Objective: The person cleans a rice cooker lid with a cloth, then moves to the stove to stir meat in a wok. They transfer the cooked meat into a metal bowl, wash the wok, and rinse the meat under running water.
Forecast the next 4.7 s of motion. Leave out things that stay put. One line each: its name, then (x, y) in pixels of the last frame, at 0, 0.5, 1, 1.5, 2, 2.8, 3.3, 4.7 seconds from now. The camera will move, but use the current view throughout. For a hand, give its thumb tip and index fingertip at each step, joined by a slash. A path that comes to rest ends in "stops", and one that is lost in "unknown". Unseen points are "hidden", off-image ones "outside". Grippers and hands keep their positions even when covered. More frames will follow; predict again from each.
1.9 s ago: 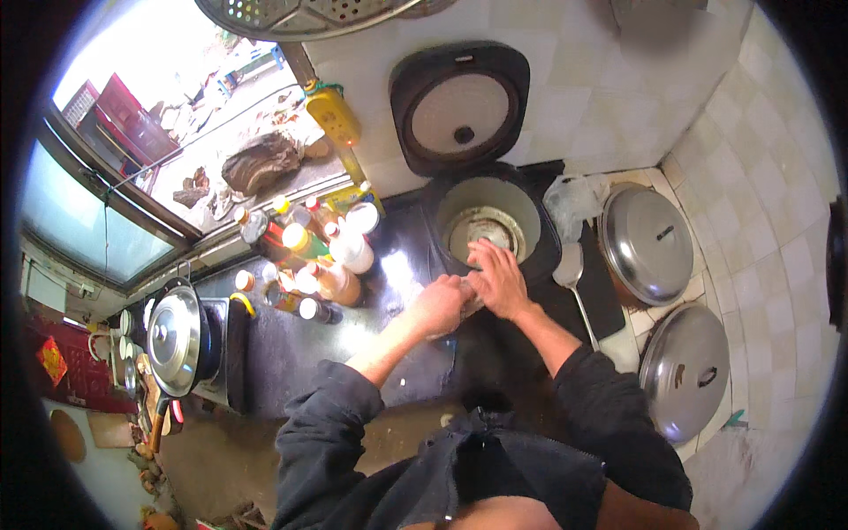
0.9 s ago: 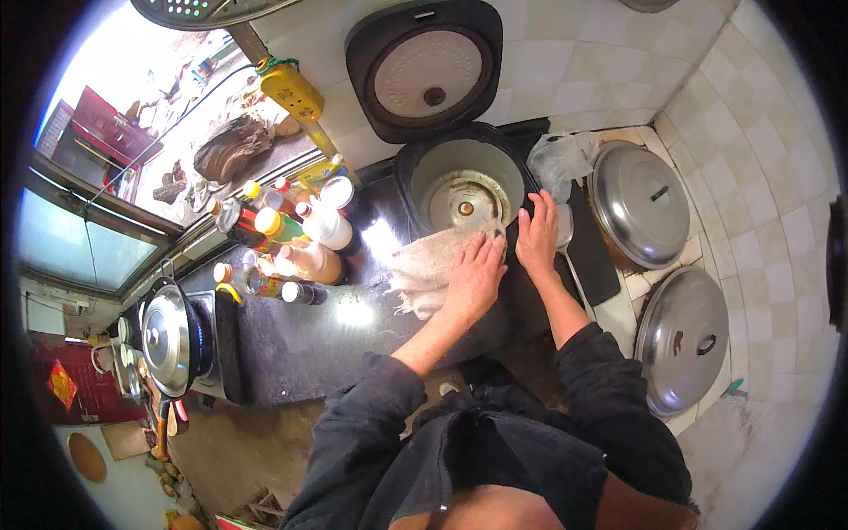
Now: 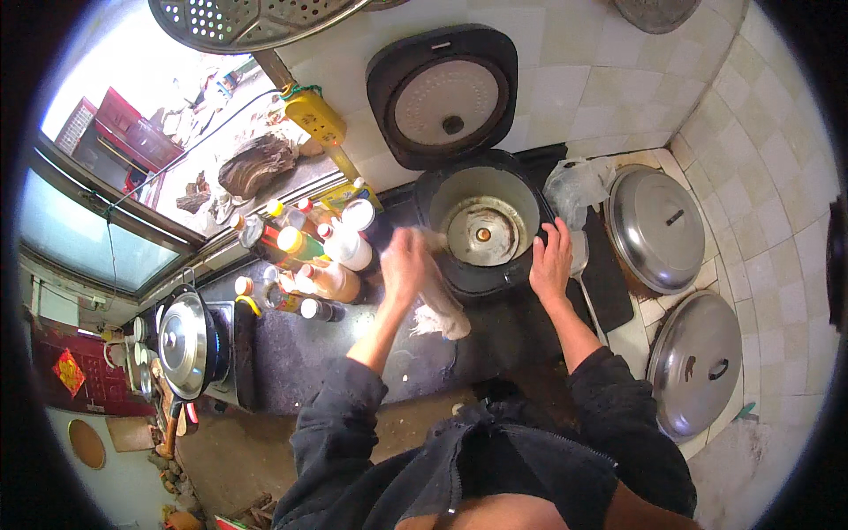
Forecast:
beige cleaning cloth: (436, 291) (422, 191) (422, 270) (445, 298) (430, 127) (399, 147) (400, 155) (416, 182)
left hand: (420, 239)/(415, 236) (433, 210)/(433, 199) (448, 284)/(452, 277) (433, 253)/(432, 238) (400, 154)/(377, 139) (384, 134)/(372, 125) (380, 134)/(377, 124) (387, 146)/(377, 142)
right hand: (538, 240)/(546, 225) (539, 242)/(546, 229) (539, 238)/(547, 223) (446, 264)/(445, 243) (458, 85)/(450, 86) (410, 143)/(407, 126) (404, 123)/(406, 110) (435, 157)/(453, 139)

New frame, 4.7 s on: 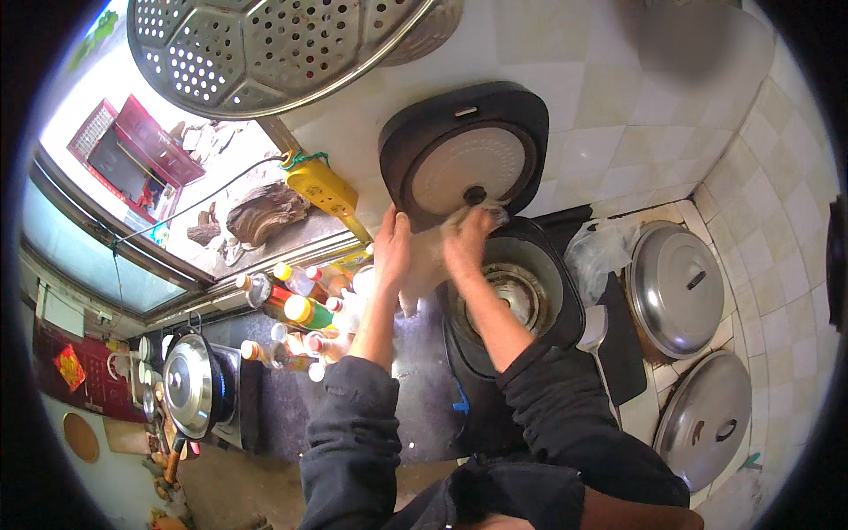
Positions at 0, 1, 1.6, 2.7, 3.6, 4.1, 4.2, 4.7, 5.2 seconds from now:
beige cleaning cloth: (432, 252) (417, 261) (415, 255) (446, 219) (362, 418) outside outside outside outside
left hand: (402, 215)/(391, 205) (391, 217)/(400, 210) (381, 217)/(400, 214) (438, 239)/(426, 216) (340, 442)/(330, 417) outside outside outside outside
right hand: (454, 226)/(474, 205) (433, 253)/(434, 228) (425, 251)/(428, 227) (465, 199)/(474, 164) (377, 377)/(347, 377) outside outside outside outside

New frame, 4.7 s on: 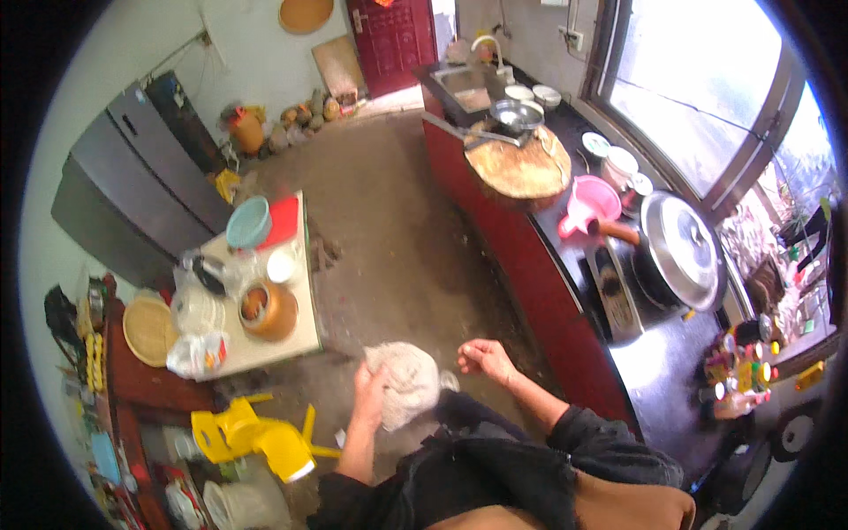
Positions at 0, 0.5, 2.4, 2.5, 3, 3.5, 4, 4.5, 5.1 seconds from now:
beige cleaning cloth: (407, 382) (376, 264) (463, 94) (462, 94) (464, 93) (461, 93) (462, 90) stops
left hand: (384, 362)/(385, 350) (368, 242)/(373, 244) (477, 84)/(480, 83) (477, 82)/(479, 83) (479, 80)/(478, 87) (474, 80)/(474, 82) (474, 75)/(477, 83) (472, 70)/(474, 75) (476, 77)/(477, 86)
right hand: (463, 347)/(458, 353) (381, 236)/(375, 240) (481, 83)/(482, 86) (480, 84)/(481, 87) (481, 90)/(482, 90) (477, 89)/(479, 92) (477, 84)/(477, 91) (449, 76)/(454, 80) (451, 75)/(459, 80)

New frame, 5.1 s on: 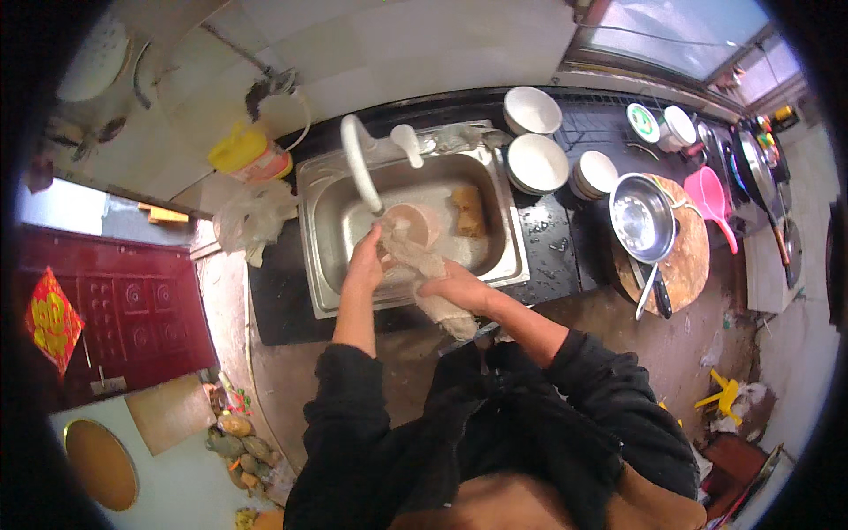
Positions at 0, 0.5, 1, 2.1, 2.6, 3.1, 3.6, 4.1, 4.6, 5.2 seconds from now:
beige cleaning cloth: (428, 276) (600, 361) (702, 378) (772, 301) (792, 266) (794, 211) (791, 157) (769, 114) (768, 113) (765, 126)
left hand: (381, 218)/(399, 222) (603, 341)/(607, 321) (706, 345)/(703, 345) (778, 280)/(773, 290) (800, 256)/(795, 263) (797, 210)/(794, 207) (793, 154)/(789, 150) (769, 125)/(769, 120) (768, 122)/(768, 117) (766, 134)/(766, 131)
right hand: (425, 292)/(415, 268) (610, 350)/(594, 340) (702, 402)/(707, 393) (779, 296)/(777, 290) (793, 260)/(791, 259) (796, 209)/(793, 208) (787, 171)/(784, 169) (778, 128)/(777, 123) stops

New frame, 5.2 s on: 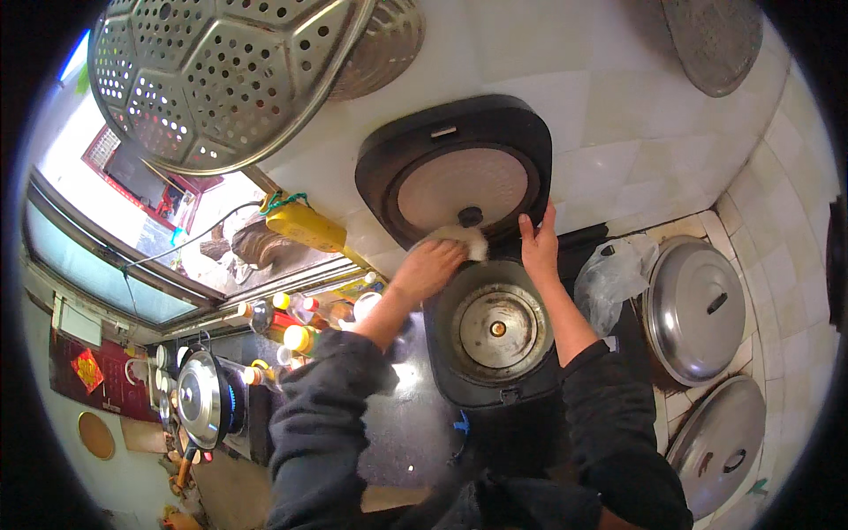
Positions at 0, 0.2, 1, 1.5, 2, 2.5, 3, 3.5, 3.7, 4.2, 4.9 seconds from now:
beige cleaning cloth: (453, 241) (409, 244) (459, 241) (477, 228) (443, 236) (470, 228) (445, 255) (411, 247) (435, 256) (406, 258) (400, 219)
left hand: (449, 268)/(458, 254) (398, 269)/(407, 251) (448, 266)/(464, 244) (458, 254)/(471, 234) (427, 261)/(439, 240) (450, 248)/(463, 224) (488, 267)/(489, 233) (423, 279)/(411, 237) (478, 285)/(472, 245) (392, 263)/(389, 237) (411, 235)/(409, 223)

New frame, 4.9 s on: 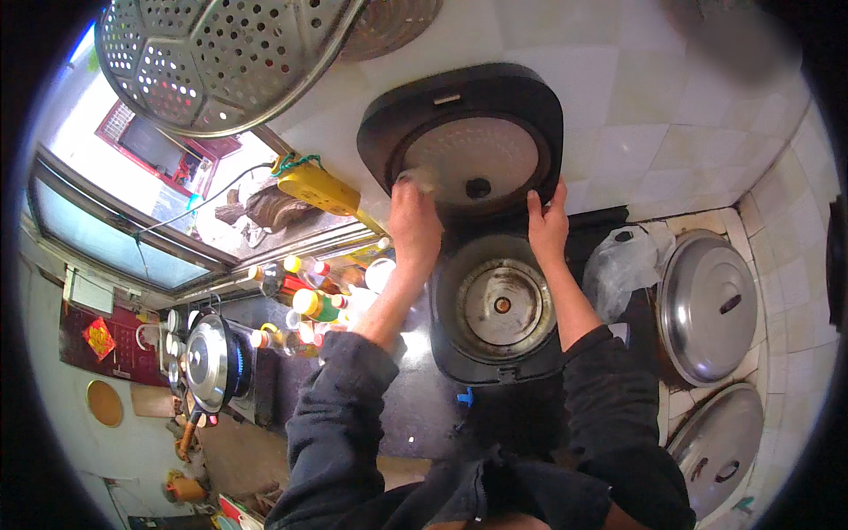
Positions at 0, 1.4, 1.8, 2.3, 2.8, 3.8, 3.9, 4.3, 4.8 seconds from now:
beige cleaning cloth: (416, 185) (454, 204) (439, 199) (432, 191) (451, 212) (428, 244) (449, 281) (529, 308) (532, 193)
left hand: (426, 202)/(425, 189) (448, 209)/(467, 179) (434, 195)/(439, 164) (445, 197)/(429, 176) (493, 228)/(499, 192) (403, 240)/(417, 232) (417, 249)/(435, 239) (440, 273)/(442, 276) (457, 269)/(432, 227)
right hand: (531, 194)/(558, 175) (531, 194)/(557, 176) (530, 194)/(555, 176) (528, 195)/(551, 177) (533, 199)/(543, 173) (504, 254)/(513, 206) (487, 287)/(481, 234) (600, 227)/(586, 228) (510, 192)/(518, 167)

